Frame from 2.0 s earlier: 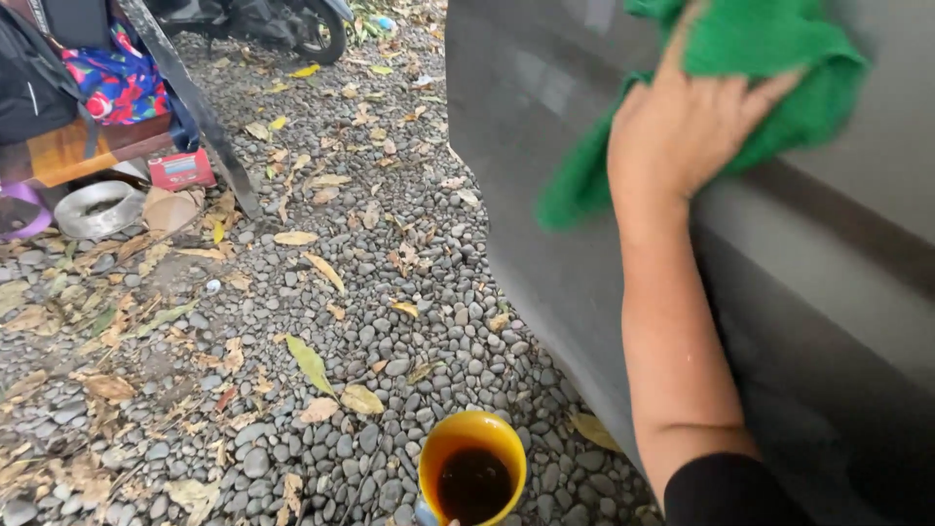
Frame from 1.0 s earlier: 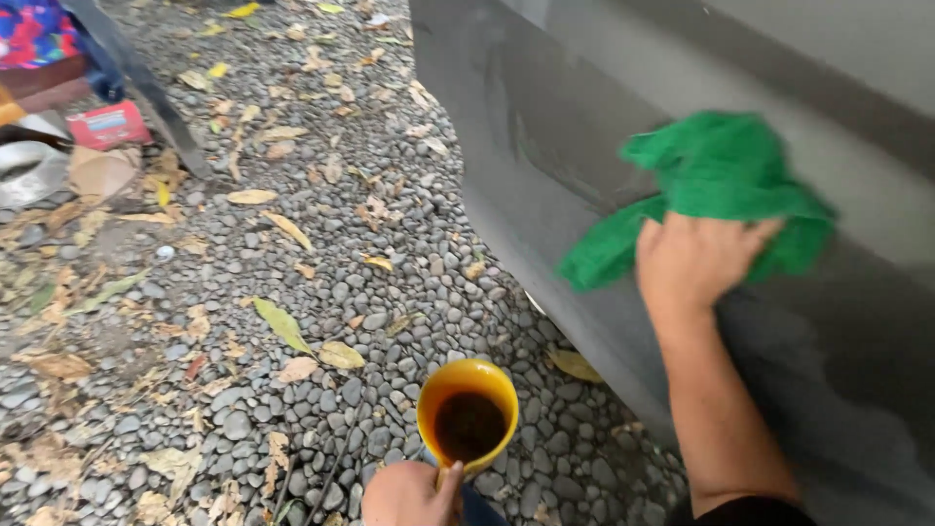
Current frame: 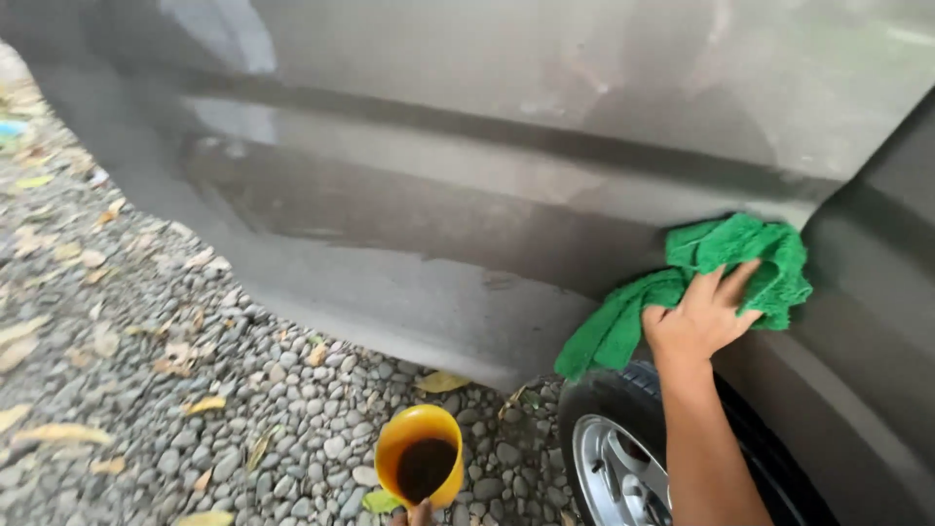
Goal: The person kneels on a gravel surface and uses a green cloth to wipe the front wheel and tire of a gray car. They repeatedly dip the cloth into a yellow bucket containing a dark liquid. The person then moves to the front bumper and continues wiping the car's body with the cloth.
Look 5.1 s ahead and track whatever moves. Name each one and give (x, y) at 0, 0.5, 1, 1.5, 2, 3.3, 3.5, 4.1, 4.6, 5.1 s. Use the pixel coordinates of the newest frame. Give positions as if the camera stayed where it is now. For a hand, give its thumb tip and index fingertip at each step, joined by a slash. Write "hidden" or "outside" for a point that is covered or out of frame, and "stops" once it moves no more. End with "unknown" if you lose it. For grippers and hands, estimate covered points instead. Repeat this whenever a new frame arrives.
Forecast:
green cloth: (709, 278) (463, 247) (658, 287) (663, 284) (454, 237) (617, 319) (564, 335) (308, 275) (320, 313) (477, 377)
yellow plastic dipper with handle: (419, 457) (424, 472) (418, 504) outside (317, 505) (327, 490) (320, 499) (285, 511) (283, 519) (293, 512)
left hand: (426, 473)/(424, 502) (427, 516)/outside outside outside outside outside outside outside outside outside
right hand: (677, 286)/(719, 255) (461, 286)/(456, 246) (622, 317)/(636, 273) (636, 312)/(661, 264) (424, 271)/(433, 223) (600, 352)/(614, 303) (539, 359)/(549, 318) (306, 290)/(310, 281) (329, 323)/(315, 314) (492, 391)/(481, 388)

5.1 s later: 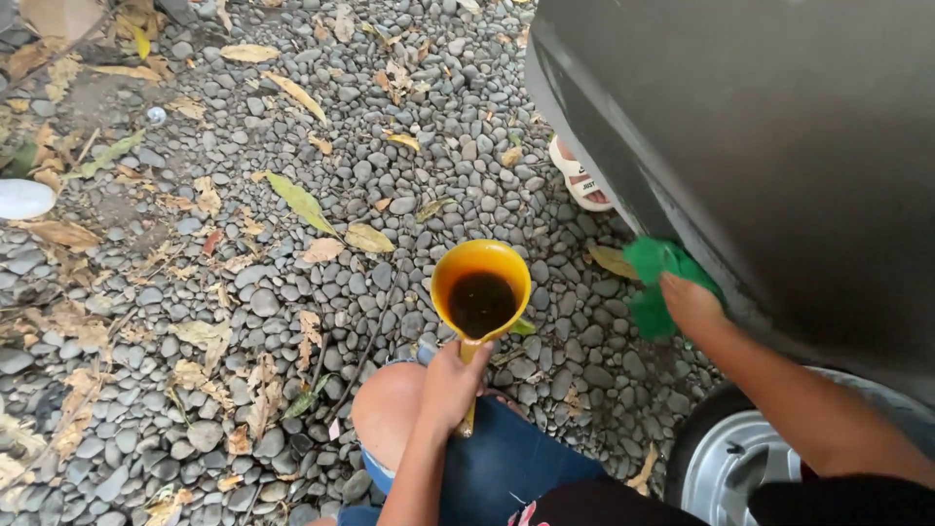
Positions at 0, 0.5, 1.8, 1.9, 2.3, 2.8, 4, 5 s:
green cloth: (666, 282) (627, 244) (636, 244) (660, 269) (706, 295) (671, 235) (736, 309) (667, 295)
yellow plastic dipper with handle: (481, 291) (485, 281) (490, 285) (491, 286) (499, 299) (507, 294) (537, 329) (531, 314)
left hand: (495, 344)/(484, 367) (499, 336)/(489, 359) (493, 334)/(478, 361) (494, 337)/(479, 359) (505, 354)/(488, 378) (513, 348)/(497, 376) (531, 391)/(512, 414) (526, 373)/(509, 388)
right hand: (673, 306)/(661, 294) (632, 259)/(626, 248) (639, 263)/(627, 239) (672, 290)/(663, 268) (702, 315)/(701, 309) (674, 258)/(674, 254) (711, 333)/(709, 294) (669, 318)/(668, 304)

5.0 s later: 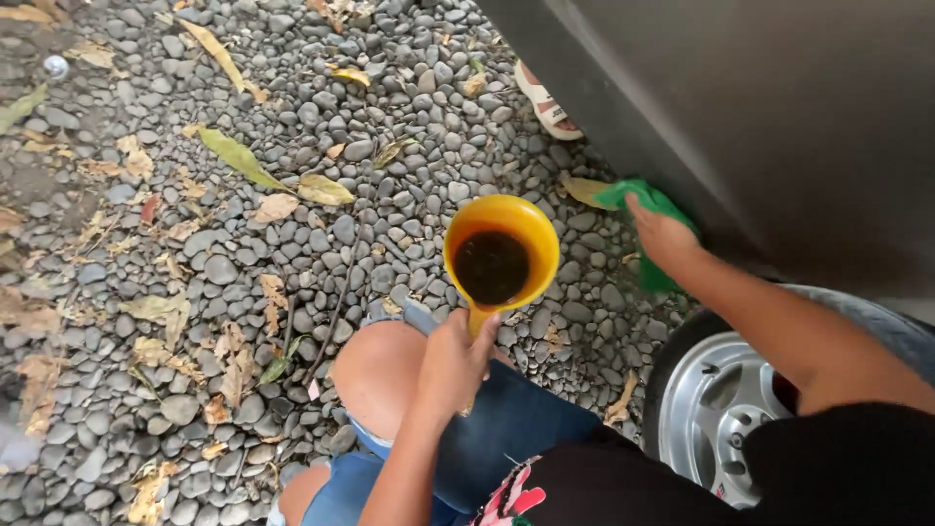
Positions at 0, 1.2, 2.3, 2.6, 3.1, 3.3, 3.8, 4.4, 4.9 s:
green cloth: (647, 222) (522, 51) outside outside outside outside outside (540, 11) outside
yellow plastic dipper with handle: (501, 254) (444, 191) (449, 183) (453, 169) (447, 166) (445, 163) (429, 170) (421, 168) (413, 173)
left hand: (499, 317)/(484, 334) (447, 242)/(436, 266) (449, 230)/(439, 255) (454, 217)/(446, 241) (449, 217)/(440, 243) (448, 214)/(439, 239) (434, 222)/(426, 252) (427, 220)/(422, 248) (423, 229)/(419, 255)
right hand: (650, 246)/(649, 232) (529, 78)/(519, 37) outside outside outside outside outside (530, 21)/outside unknown

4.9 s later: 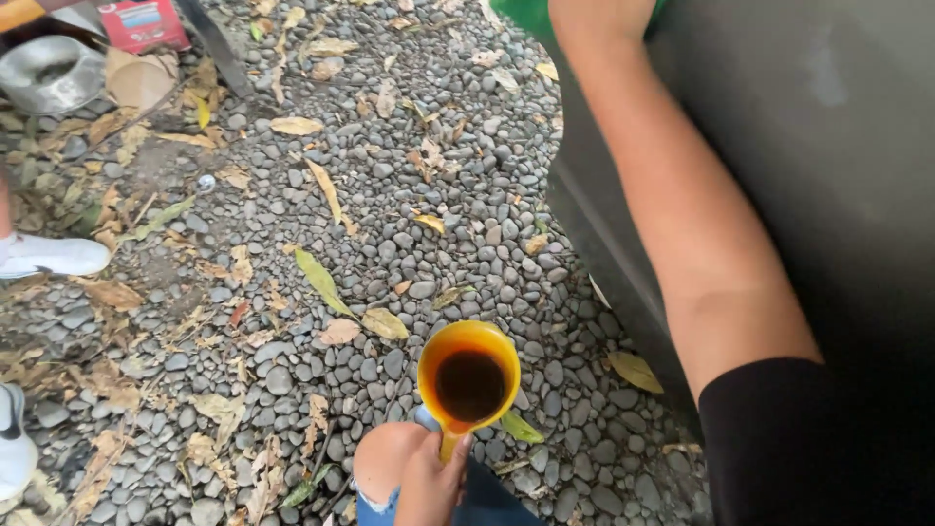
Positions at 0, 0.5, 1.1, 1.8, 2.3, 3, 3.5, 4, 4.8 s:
green cloth: (580, 146) (553, 52) (559, 189) (670, 415) (738, 428) (562, 214) (580, 261) (663, 395) (672, 354)
yellow plastic dipper with handle: (469, 376) (448, 379) (452, 400) (467, 450) (455, 486) (458, 418) (460, 422) (453, 472) (449, 522)
left hand: (467, 435)/(460, 460) (451, 431)/(444, 458) (452, 461)/(445, 486) (459, 524)/outside outside (454, 487)/(443, 513) (460, 491)/(452, 513) outside outside

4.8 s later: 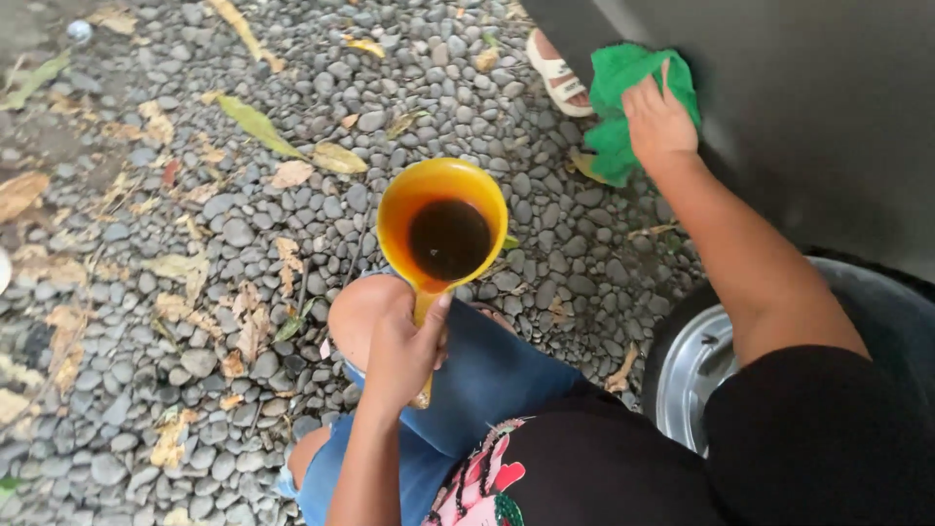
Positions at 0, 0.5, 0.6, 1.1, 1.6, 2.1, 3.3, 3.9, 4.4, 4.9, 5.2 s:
green cloth: (637, 102) (694, 230) (694, 255) (360, 107) (273, 168) (374, 207) outside outside outside outside outside
yellow plastic dipper with handle: (443, 225) (424, 218) (416, 214) (318, 207) (294, 191) (359, 207) outside outside outside outside outside
left hand: (447, 292)/(442, 325) (436, 289)/(435, 314) (429, 288)/(429, 313) (353, 278)/(357, 301) (327, 255)/(328, 287) (376, 274)/(372, 296) outside outside unknown
right hand: (633, 111)/(627, 92) (684, 234)/(687, 237) (665, 251)/(671, 248) (393, 164)/(355, 121) (310, 246)/(280, 238) (342, 262)/(379, 264) outside outside outside outside outside

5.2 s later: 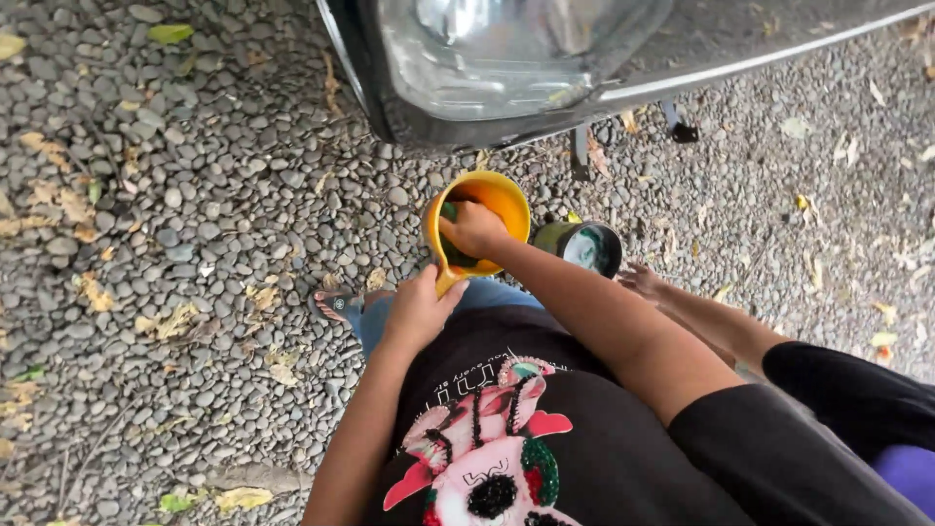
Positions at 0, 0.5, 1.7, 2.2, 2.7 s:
green cloth: (457, 234) (457, 261) (439, 358) (433, 359) (432, 359)
yellow plastic dipper with handle: (476, 225) (484, 259) (457, 369) stops
left hand: (464, 285)/(440, 284) (456, 313)/(432, 312) (412, 398)/(394, 386) stops
right hand: (428, 222)/(450, 228) (437, 257)/(444, 233) (441, 344)/(448, 333) (416, 336)/(432, 321) (445, 330)/(434, 337)

